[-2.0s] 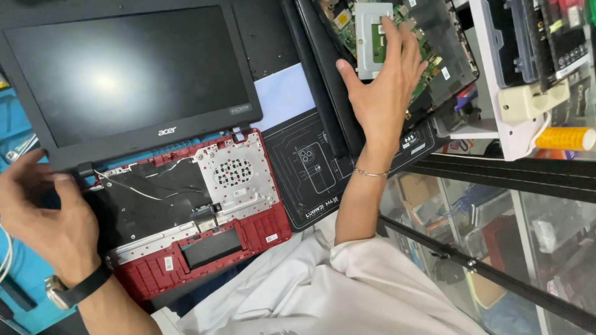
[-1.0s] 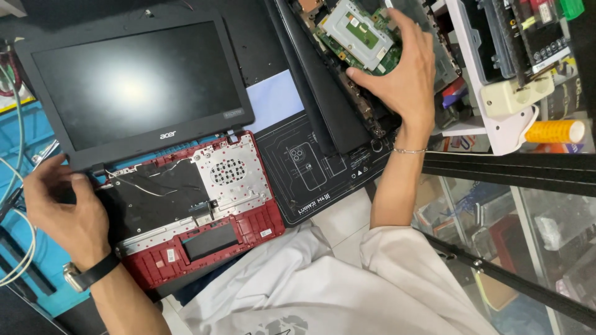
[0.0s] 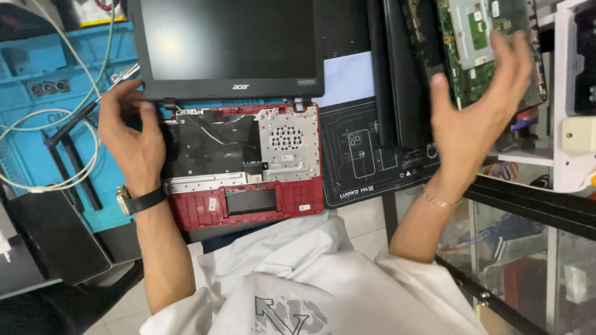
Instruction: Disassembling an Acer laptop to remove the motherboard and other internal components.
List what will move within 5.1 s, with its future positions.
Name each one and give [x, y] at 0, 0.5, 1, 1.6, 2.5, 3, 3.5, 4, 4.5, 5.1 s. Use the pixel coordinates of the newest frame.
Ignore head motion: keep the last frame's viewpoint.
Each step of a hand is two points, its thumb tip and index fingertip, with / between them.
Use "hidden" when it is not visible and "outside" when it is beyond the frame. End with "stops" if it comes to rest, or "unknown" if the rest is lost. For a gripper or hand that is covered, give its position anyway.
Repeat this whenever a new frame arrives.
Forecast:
red keyboard palmrest: [242, 166] [231, 176] [228, 189] [228, 186] [207, 209] [215, 195] [200, 237] [240, 190] [251, 174] [224, 173]
Acer display with red lid: [228, 30] [228, 30] [228, 30] [228, 30] [228, 30] [228, 30] [228, 30] [228, 30] [228, 30] [232, 45]
left hand: [144, 108]/[137, 87] [147, 129]/[144, 107] [127, 156]/[120, 138] [153, 200]/[141, 185] [115, 223]/[83, 215] [126, 201]/[94, 194] [82, 192]/[104, 156] [128, 210]/[160, 182] [163, 201]/[186, 181] [165, 147]/[149, 141]
right hand: [421, 86]/[466, 47] [307, 142]/[319, 113] [313, 143]/[328, 114] [325, 149]/[335, 115] [373, 227]/[368, 222] [365, 234]/[354, 233] outside [182, 326]/[164, 327] [186, 226]/[169, 203] [299, 44]/[321, 9]

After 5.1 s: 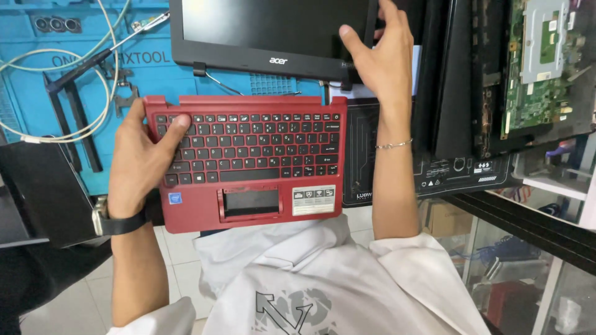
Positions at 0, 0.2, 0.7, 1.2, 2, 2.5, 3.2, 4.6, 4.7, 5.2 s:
Acer display with red lid: [275, 20] [269, 21] [270, 33] [257, 42] [259, 58] [261, 58] [261, 65] [265, 171] [264, 172] [259, 170]
left hand: [188, 120]/[171, 110] [201, 116]/[161, 115] [146, 85]/[127, 83] [128, 52]/[124, 43] [130, 74]/[126, 81] [132, 65]/[128, 64] [142, 74]/[126, 51] [183, 162]/[173, 143] [179, 166]/[174, 144] [166, 176]/[181, 147]
right hand: [346, 33]/outside [345, 17]/[361, 2] [370, 18]/outside [378, 51]/[413, 16] [395, 86]/[401, 64] [384, 93]/[375, 95] [400, 104]/[379, 81] [366, 122]/[353, 119] [363, 124]/[352, 122] [346, 134]/[342, 132]

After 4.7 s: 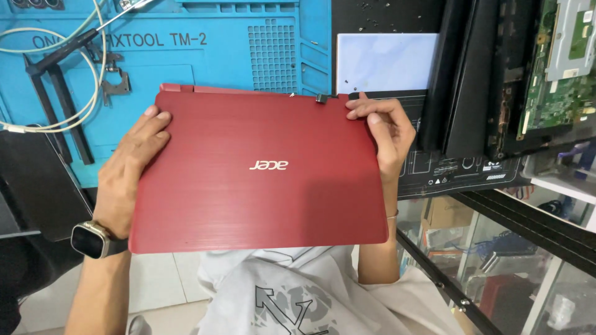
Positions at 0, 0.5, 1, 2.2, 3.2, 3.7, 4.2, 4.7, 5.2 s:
red keyboard palmrest: [228, 90] [228, 90] [228, 90] [256, 162] hidden outside [193, 318] [236, 247] [235, 291]
Acer display with red lid: [265, 167] [260, 164] [260, 161] [257, 172] [234, 299] [175, 236] [163, 176] [151, 160] [248, 183]
left hand: [173, 158]/[166, 135] [159, 167]/[174, 136] [145, 178]/[178, 137] [163, 123]/[146, 111] [88, 245]/[36, 187] [114, 248]/[168, 159] [210, 220]/[179, 168] [203, 197]/[183, 146] [242, 232]/[262, 192]
right hand: [374, 115]/[362, 112] [355, 125]/[350, 123] [349, 127]/[348, 122] [358, 128]/[360, 111] outside/[427, 309] [288, 314]/[289, 327] [252, 295]/[251, 300] [236, 309]/[235, 290] [339, 180]/[328, 143]

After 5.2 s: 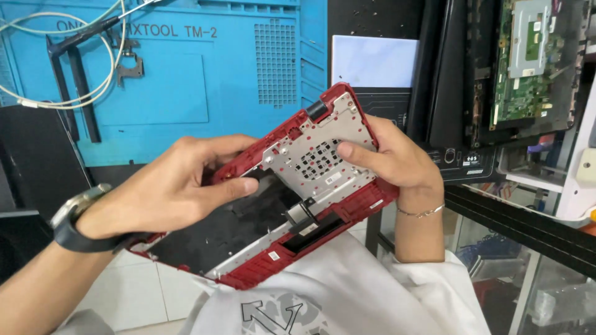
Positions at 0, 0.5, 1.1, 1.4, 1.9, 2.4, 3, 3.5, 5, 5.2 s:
red keyboard palmrest: [270, 194] [283, 175] [306, 172] [306, 173] [301, 178] [297, 168] [294, 149] [268, 156] [271, 88] [270, 84]
Acer display with red lid: [259, 151] [277, 133] [307, 128] [307, 129] [306, 127] [302, 111] [294, 95] [270, 94] [272, 11] [272, 4]
left hand: [256, 189]/[273, 157] [195, 96]/[222, 99] [225, 158]/[224, 122] [225, 159]/[229, 136] [249, 125]/[253, 109] [229, 133]/[236, 110] [209, 109]/[205, 93] [173, 118]/[174, 115] [179, 64]/[156, 45] [180, 60]/[158, 41]
right hand: [341, 151]/[329, 123] [368, 151]/[361, 133] [396, 165]/[389, 147] [396, 164]/[387, 147] [384, 157]/[380, 142] [381, 150]/[374, 139] [372, 147]/[366, 134] [358, 137]/[346, 123] [348, 76]/[361, 82] [350, 76]/[362, 80]

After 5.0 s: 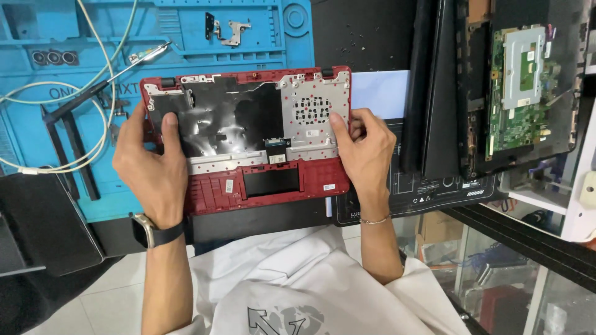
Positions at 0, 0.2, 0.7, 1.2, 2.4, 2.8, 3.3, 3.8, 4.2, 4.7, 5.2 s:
green motherboard: [523, 88] [523, 88] [523, 88] [523, 88] [523, 88] [523, 88] [523, 88] [523, 88] [523, 88] [496, 76] [468, 100]
touchpad with silver bracket: [523, 68] [523, 68] [523, 68] [523, 68] [523, 68] [523, 68] [494, 78] [278, 119] [281, 115] [266, 115] [266, 115]
left hand: [168, 120]/[146, 106] [169, 116]/[147, 102] [173, 129]/[145, 102] [169, 119]/[148, 97] [171, 133]/[166, 116] [168, 136]/[165, 120] [168, 132]/[165, 139] [249, 122]/[237, 95] [313, 111]/[315, 80] [432, 127]/[448, 108] [420, 103]/[423, 86]
right hand: [333, 115]/[346, 118] [335, 115]/[348, 116] [342, 118]/[350, 112] [346, 110]/[352, 106] [355, 119]/[360, 110] [501, 82]/[548, 67] [473, 98]/[532, 70] [286, 145]/[293, 102] [416, 87]/[455, 59] [480, 101]/[585, 66] [454, 133]/[571, 95]

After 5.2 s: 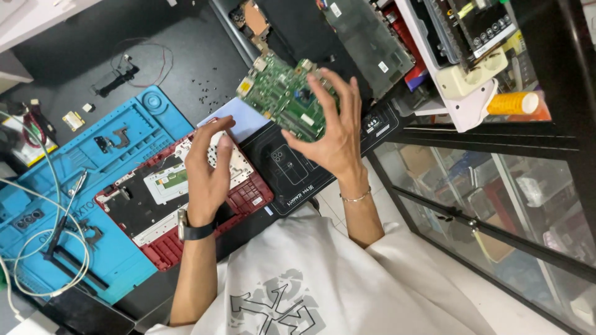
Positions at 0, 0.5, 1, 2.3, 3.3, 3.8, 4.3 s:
green motherboard: [289, 96] [215, 201] [170, 252] [106, 174] [77, 179] [75, 182] [85, 182]
touchpad with silver bracket: [170, 181] [170, 181] [170, 181] [170, 181] [175, 191] [187, 179] [207, 157]
left hand: [228, 138]/[230, 121] [189, 198]/[190, 191] [135, 270]/[134, 261] [65, 195]/[65, 189] [25, 204]/[29, 199] [23, 211]/[30, 206] [36, 208]/[41, 201]
right hand: [287, 130]/[314, 75] [224, 195]/[226, 144] [213, 190]/[210, 183] [143, 138]/[147, 142] [172, 210]/[142, 191] [165, 180]/[157, 176] [182, 156]/[180, 153]

